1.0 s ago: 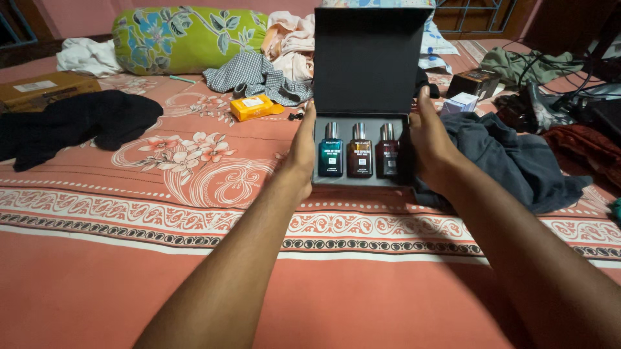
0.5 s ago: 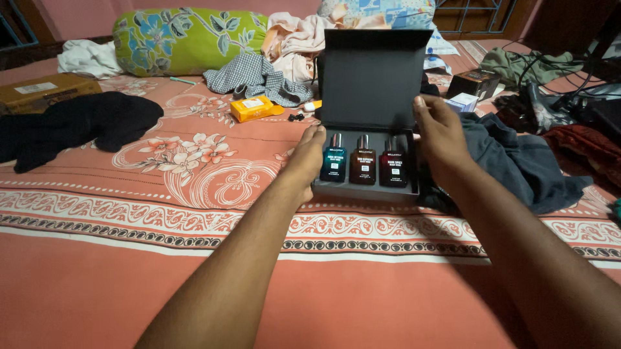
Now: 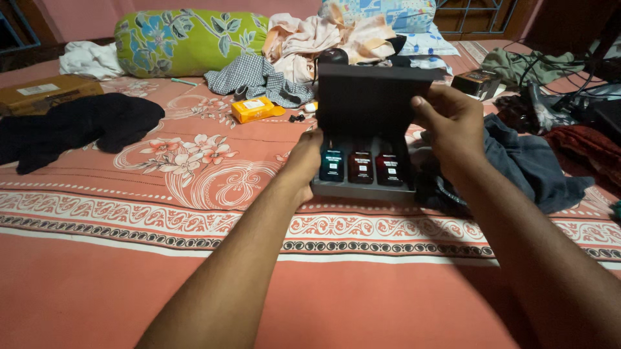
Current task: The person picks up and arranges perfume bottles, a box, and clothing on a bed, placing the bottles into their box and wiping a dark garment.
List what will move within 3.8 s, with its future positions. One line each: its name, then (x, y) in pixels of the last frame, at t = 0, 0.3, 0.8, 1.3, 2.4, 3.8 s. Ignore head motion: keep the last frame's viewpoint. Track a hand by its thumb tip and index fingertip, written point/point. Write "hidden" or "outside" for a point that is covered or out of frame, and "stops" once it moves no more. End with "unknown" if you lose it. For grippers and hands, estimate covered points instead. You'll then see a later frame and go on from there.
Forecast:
black perfume gift box: (365, 145) (349, 147) (340, 151) (338, 151) (348, 132) (358, 97)
left hand: (321, 127)/(332, 130) (298, 117)/(323, 125) (293, 113)/(320, 130) (297, 126)/(313, 133) (308, 112)/(308, 100) (317, 74)/(322, 74)
right hand: (415, 99)/(417, 91) (404, 114)/(401, 104) (392, 142)/(376, 131) (389, 151)/(371, 137) (368, 177)/(372, 99) (387, 83)/(380, 92)

